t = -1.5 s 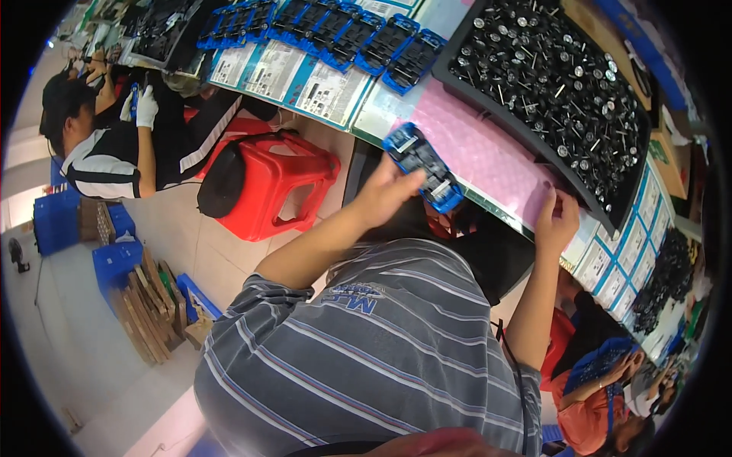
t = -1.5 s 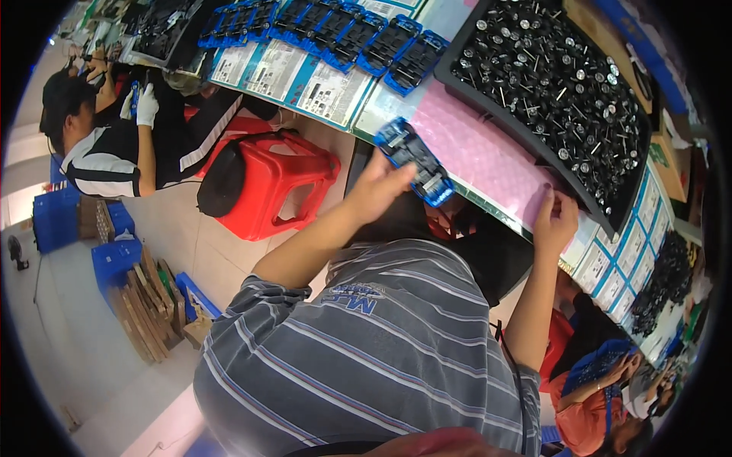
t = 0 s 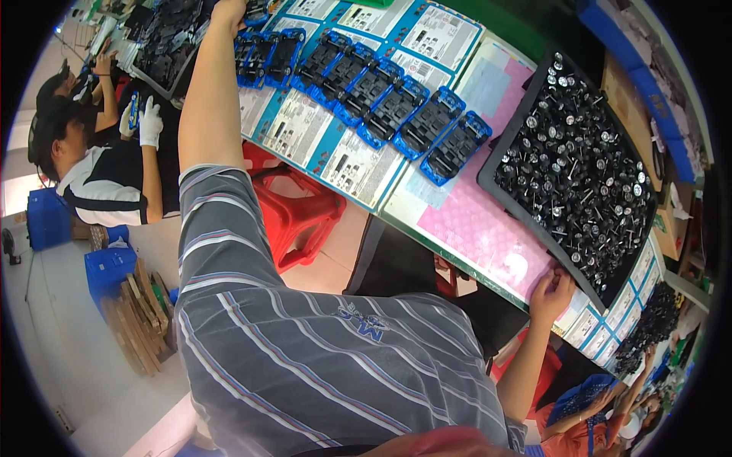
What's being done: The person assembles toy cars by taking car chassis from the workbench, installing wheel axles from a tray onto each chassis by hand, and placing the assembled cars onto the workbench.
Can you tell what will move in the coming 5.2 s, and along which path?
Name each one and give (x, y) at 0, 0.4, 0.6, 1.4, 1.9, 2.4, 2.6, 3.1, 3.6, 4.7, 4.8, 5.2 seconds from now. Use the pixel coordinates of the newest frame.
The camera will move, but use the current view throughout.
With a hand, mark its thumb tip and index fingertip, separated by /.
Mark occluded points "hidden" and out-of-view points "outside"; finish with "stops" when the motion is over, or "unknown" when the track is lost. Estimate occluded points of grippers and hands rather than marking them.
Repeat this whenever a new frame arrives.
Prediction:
left hand: outside (258, 4)/(258, 4) (252, 9)/(253, 6) (422, 267)/(423, 266) (440, 276)/(441, 276) (490, 342)/(492, 335) (487, 345)/(488, 339) (480, 347)/(480, 341) unknown
right hand: (554, 276)/(560, 271) (557, 279)/(564, 272) (557, 274)/(563, 271) (548, 270)/(556, 268) (520, 272)/(525, 269) (457, 245)/(459, 240) (453, 246)/(453, 241) (464, 254)/(465, 250) (460, 254)/(461, 250) stops

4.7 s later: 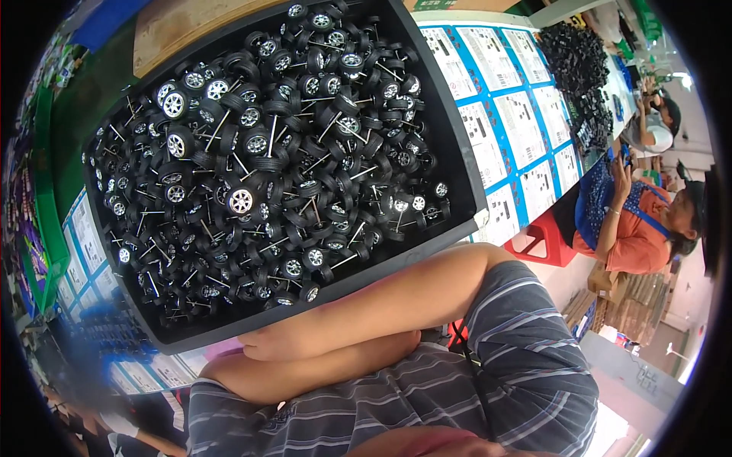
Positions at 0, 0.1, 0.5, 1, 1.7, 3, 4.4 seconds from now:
blue toy car chassis: hidden hidden hidden hidden hidden (556, 235) (531, 210)
right hand: (266, 345)/(266, 340) (267, 346)/(267, 341) (268, 345)/(266, 341) (267, 348)/(265, 342) (279, 346)/(269, 341) (436, 168)/(445, 157) (532, 224)/(549, 204)

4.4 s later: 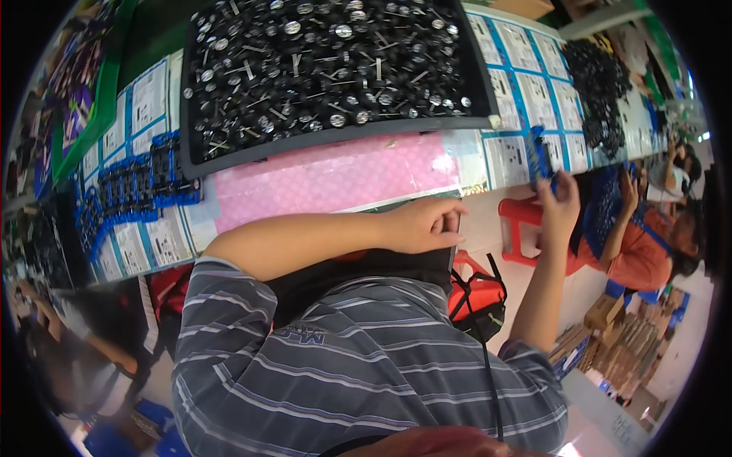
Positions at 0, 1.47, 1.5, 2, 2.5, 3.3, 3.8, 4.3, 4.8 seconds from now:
blue toy car chassis: (541, 158) (443, 203) (441, 204) (312, 284) (138, 252) (95, 242) hidden hidden hidden
axle with black wheels: hidden hidden hidden hidden hidden hidden hidden (442, 65) (546, 150)
left hand: (454, 246)/(463, 222) (468, 224)/(478, 182) (467, 223)/(476, 184) (349, 276)/(339, 225) (132, 254)/(133, 242) (95, 226)/(98, 220) (128, 218)/(121, 210) (300, 201)/(299, 196) (293, 205)/(292, 197)
right hand: (543, 183)/(560, 172) (447, 199)/(462, 173) (446, 200)/(461, 173) (487, 135)/(493, 138) (486, 132)/(491, 131) (503, 142)/(509, 142) (516, 131)/(518, 128) (450, 63)/(458, 57) (561, 142)/(557, 136)

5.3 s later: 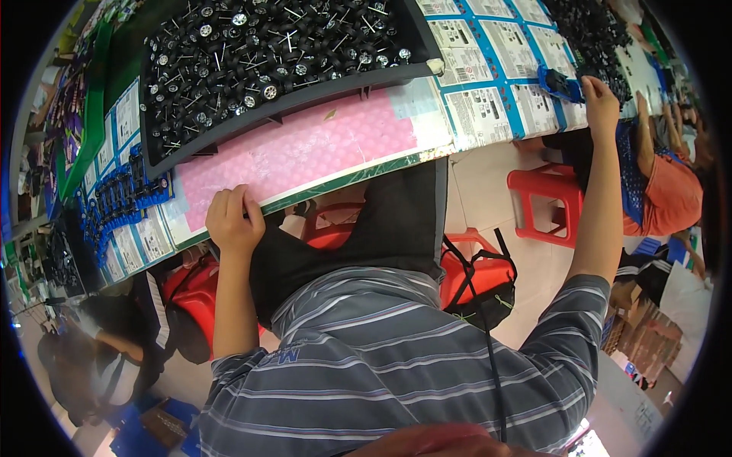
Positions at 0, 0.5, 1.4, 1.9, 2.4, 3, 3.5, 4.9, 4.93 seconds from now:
blue toy car chassis: (560, 85) (559, 82) (551, 82) (551, 82) (551, 82) (531, 88) (356, 229) (319, 240) (317, 241)
axle with black wheels: hidden hidden (572, 92) (571, 101) (580, 105) (517, 162) (400, 252) (359, 243) (358, 244)
left hand: (247, 193)/(246, 186) (247, 194)/(245, 189) (250, 192)/(248, 184) (250, 191)/(248, 184) (251, 193)/(249, 184) (274, 201)/(272, 194) (371, 251)/(358, 211) (315, 255)/(320, 229) (312, 252)/(319, 226)
right hand: (588, 78)/(588, 77) (573, 94)/(573, 75) (578, 96)/(582, 88) (565, 96)/(568, 87) (589, 91)/(587, 87) (523, 111)/(545, 101) (372, 251)/(372, 217) (351, 250)/(346, 232) (350, 251)/(345, 232)

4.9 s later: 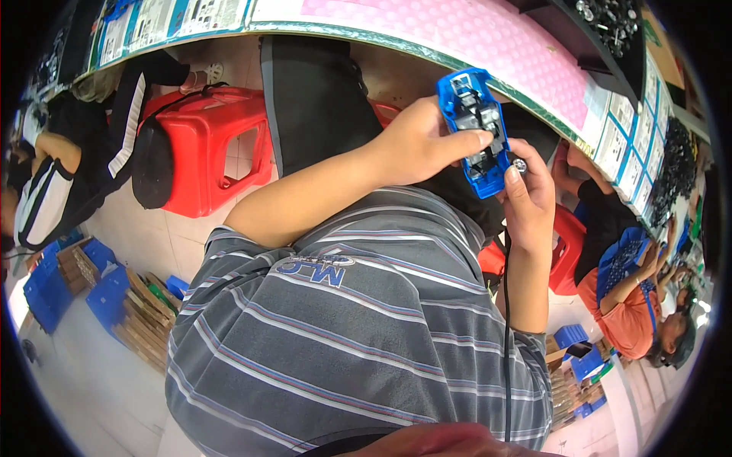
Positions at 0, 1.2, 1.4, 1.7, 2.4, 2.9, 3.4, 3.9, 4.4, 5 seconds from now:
blue toy car chassis: (476, 131) (462, 132) (461, 134) (463, 137) (466, 135) (463, 134) (466, 132) (460, 142) (460, 139) (453, 139)
axle with black wheels: (517, 166) (512, 176) (508, 177) (505, 183) (503, 177) (500, 177) (507, 177) (502, 183) (512, 185) (502, 181)
left hand: (492, 141)/(499, 121) (486, 148)/(481, 139) (484, 154)/(478, 140) (483, 157)/(479, 133) (489, 158)/(485, 132) (484, 160)/(480, 126) (485, 157)/(484, 131) (480, 169)/(479, 148) (481, 162)/(476, 150) (467, 168)/(470, 144)
right hand: (509, 167)/(503, 144) (487, 163)/(496, 160) (485, 163)/(493, 162) (490, 170)/(495, 168) (487, 165)/(493, 164) (484, 166)/(491, 163) (490, 164)/(495, 158) (473, 180)/(470, 160) (484, 178)/(477, 161) (473, 169)/(469, 165)

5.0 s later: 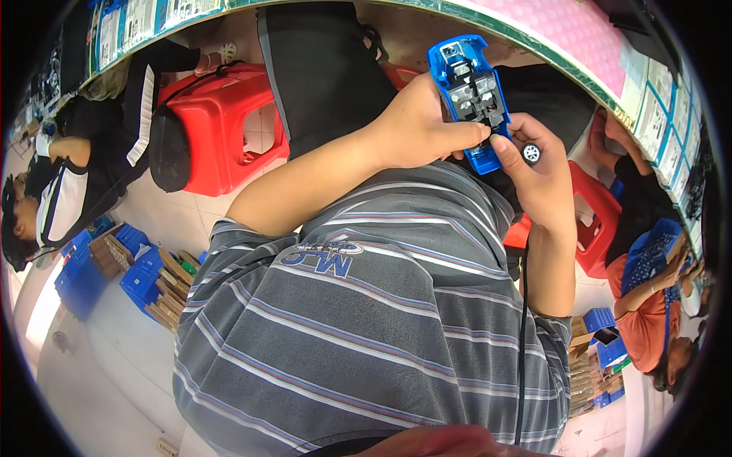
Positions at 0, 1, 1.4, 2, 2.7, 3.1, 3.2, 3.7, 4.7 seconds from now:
blue toy car chassis: (471, 103) (462, 101) (454, 81) (463, 66) (454, 63) (449, 65) (448, 64) (463, 68) (396, 20)
axle with black wheels: (530, 153) (526, 146) (550, 141) (506, 105) (488, 94) (485, 96) (482, 94) (492, 102) (433, 59)
axle with black wheels: hidden hidden hidden hidden hidden hidden hidden (507, 36) outside
left hand: (488, 136)/(491, 109) (487, 128)/(483, 111) (480, 101)/(480, 87) (474, 75)/(481, 71) (462, 73)/(473, 61) (460, 73)/(467, 66) (456, 71)/(463, 65) (477, 84)/(481, 69) (390, 26)/outside
right hand: (496, 138)/(492, 132) (491, 129)/(485, 128) (555, 116)/(540, 114) (483, 118)/(514, 68) (625, 80)/(647, 71) unknown

